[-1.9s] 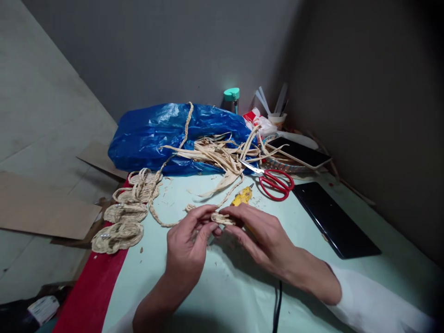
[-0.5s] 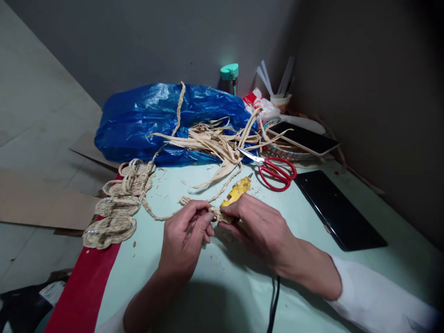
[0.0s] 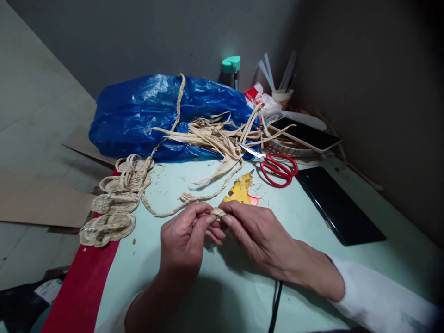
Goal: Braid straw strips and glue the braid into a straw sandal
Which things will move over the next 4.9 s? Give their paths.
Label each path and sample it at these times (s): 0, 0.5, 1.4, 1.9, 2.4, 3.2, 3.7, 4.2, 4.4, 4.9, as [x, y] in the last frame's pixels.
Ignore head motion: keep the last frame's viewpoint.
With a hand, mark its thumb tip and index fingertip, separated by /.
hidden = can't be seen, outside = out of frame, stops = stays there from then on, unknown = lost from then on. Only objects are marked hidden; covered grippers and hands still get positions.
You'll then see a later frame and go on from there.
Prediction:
small folded straw braid piece: [218, 214] [222, 205] [225, 206] [224, 210] [224, 215] [220, 224] [221, 231] [220, 237] [216, 230] [223, 216]
left hand: [213, 212]/[215, 214] [217, 209]/[212, 203] [222, 211]/[221, 207] [219, 211]/[217, 210] [219, 213]/[216, 218] [214, 218]/[220, 225] [222, 222]/[219, 226] [223, 221]/[220, 227] [220, 218]/[218, 223] [220, 217]/[224, 212]
right hand: [225, 220]/[222, 229] [226, 207]/[221, 207] [228, 206]/[226, 195] [225, 215]/[230, 208] [223, 223]/[232, 215] [224, 230]/[225, 223] [226, 239]/[224, 229] [225, 242]/[220, 238] [222, 233]/[218, 227] [226, 226]/[232, 228]

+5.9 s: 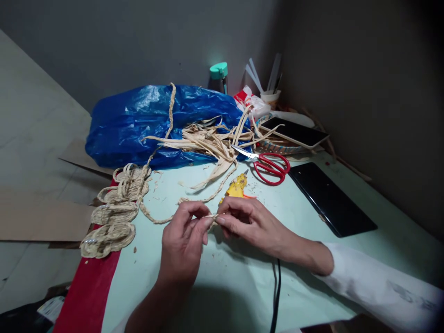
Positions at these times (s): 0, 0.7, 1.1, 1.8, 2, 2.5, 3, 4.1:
small folded straw braid piece: [214, 218] [215, 217] [213, 214] [214, 224] [214, 224] [218, 213] [213, 223] [197, 220]
left hand: [207, 217]/[207, 219] [208, 221]/[216, 213] [210, 219]/[216, 202] [218, 222]/[213, 230] [218, 222]/[210, 231] [199, 206]/[208, 218] [214, 226]/[217, 218] [195, 218]/[201, 208]
right hand: [216, 221]/[224, 231] [220, 229]/[219, 225] [221, 216]/[236, 232] [222, 219]/[235, 241] [223, 217]/[238, 241] [225, 217]/[221, 212] [222, 219]/[229, 231] [273, 173]/[271, 166]

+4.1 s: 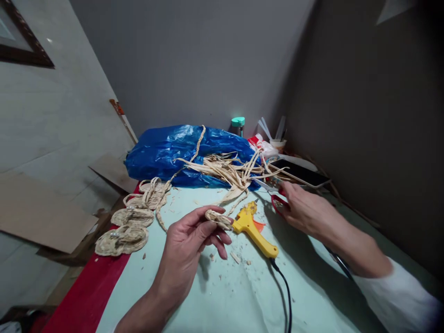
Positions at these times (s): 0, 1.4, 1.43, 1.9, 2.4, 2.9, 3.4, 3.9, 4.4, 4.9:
small folded straw braid piece: [219, 219] [219, 220] [219, 221] [217, 217] [235, 233] [237, 231] [222, 224] [222, 220] [217, 219] [222, 220]
red-handled scissors: [276, 196] [263, 209] [263, 209] [264, 200] [254, 223] [252, 227] [259, 233] [254, 241] stops
left hand: [218, 217]/[223, 211] [215, 220]/[219, 214] [214, 220]/[218, 214] [214, 220]/[216, 211] [237, 238]/[230, 231] [236, 233]/[233, 232] [223, 227]/[226, 220] [221, 226]/[220, 216] [216, 222]/[215, 213] [220, 229]/[221, 219]
right hand: [281, 203]/[280, 197] [263, 214]/[260, 207] [263, 213]/[262, 205] [261, 210]/[260, 196] [235, 239]/[242, 211] [239, 237]/[238, 218] [246, 243]/[245, 225] [241, 263]/[238, 232] [239, 265]/[238, 235] [239, 261]/[238, 238]

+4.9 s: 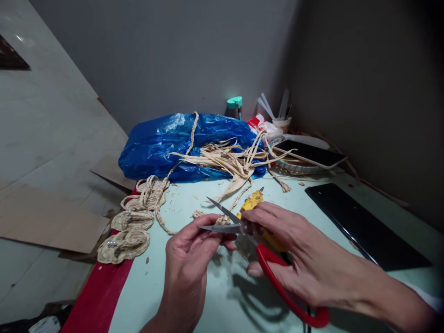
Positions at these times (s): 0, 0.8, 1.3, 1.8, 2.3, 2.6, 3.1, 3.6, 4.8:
small folded straw braid piece: [223, 221] [228, 223] [228, 227] [229, 228] [232, 227] [228, 224] [242, 232] [256, 231] [241, 240]
red-handled scissors: [259, 241] [262, 242] [264, 244] [265, 245] [263, 238] [290, 193] [300, 194] stops
left hand: [222, 232]/[222, 220] [230, 231]/[234, 230] [231, 230]/[236, 230] [232, 230]/[236, 233] [235, 230]/[238, 230] [229, 225]/[229, 212] [242, 234]/[227, 225] [257, 250]/[245, 244] [234, 232]/[231, 229]
right hand: [247, 266]/[244, 238] [252, 252]/[256, 245] [264, 249]/[262, 251] [270, 248]/[266, 253] [269, 235]/[268, 242] [296, 195]/[296, 193] [259, 212]/[256, 219] [257, 228]/[252, 225] [250, 252]/[248, 262]

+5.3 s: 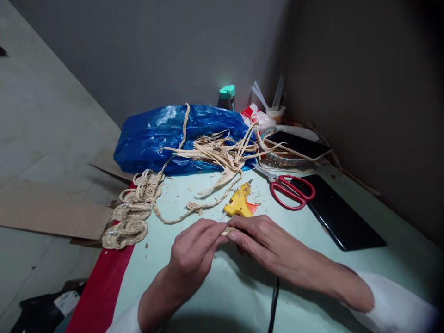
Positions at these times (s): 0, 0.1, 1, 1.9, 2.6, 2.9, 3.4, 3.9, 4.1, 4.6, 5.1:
small folded straw braid piece: [228, 231] [228, 236] [236, 204] [243, 197] [260, 195] [255, 199] [248, 210] [239, 216] [240, 217] [238, 220] [235, 222]
oval coiled straw braid piece: hidden hidden hidden [191, 186] [222, 204] [222, 208] [216, 210] [212, 216] stops
left hand: [220, 235]/[230, 229] [221, 239]/[231, 232] [192, 217]/[198, 195] [193, 191]/[194, 183] [225, 207]/[226, 206] [228, 211]/[228, 206] [224, 206]/[225, 208] [228, 213]/[221, 218] [229, 212]/[222, 218] [237, 229]/[224, 204] [233, 222]/[226, 207]
right hand: [229, 231]/[230, 246] [227, 234]/[232, 252] [237, 207]/[242, 225] [246, 201]/[239, 195] [259, 206]/[254, 192] [254, 208]/[249, 195] [251, 220]/[241, 206] [247, 227]/[236, 216] [243, 226]/[234, 218] [241, 228]/[234, 216] [242, 227]/[231, 220]

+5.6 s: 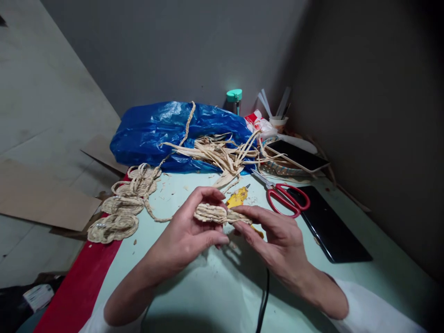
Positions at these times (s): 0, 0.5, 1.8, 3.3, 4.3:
small folded straw braid piece: [239, 217] [243, 207] [223, 246] stops
red-handled scissors: [280, 194] [280, 194] [280, 194] [249, 237] [262, 224]
oval coiled straw braid piece: [210, 214] [214, 212] [195, 196] [212, 220] [214, 222]
left hand: [232, 233]/[223, 202] [222, 217]/[226, 207] [200, 191]/[199, 194] [213, 213]/[213, 214] [214, 212]/[217, 214]
right hand: [238, 223]/[232, 215] [244, 210]/[236, 212] [257, 204]/[257, 208] [237, 265]/[235, 225] [249, 231]/[251, 217]

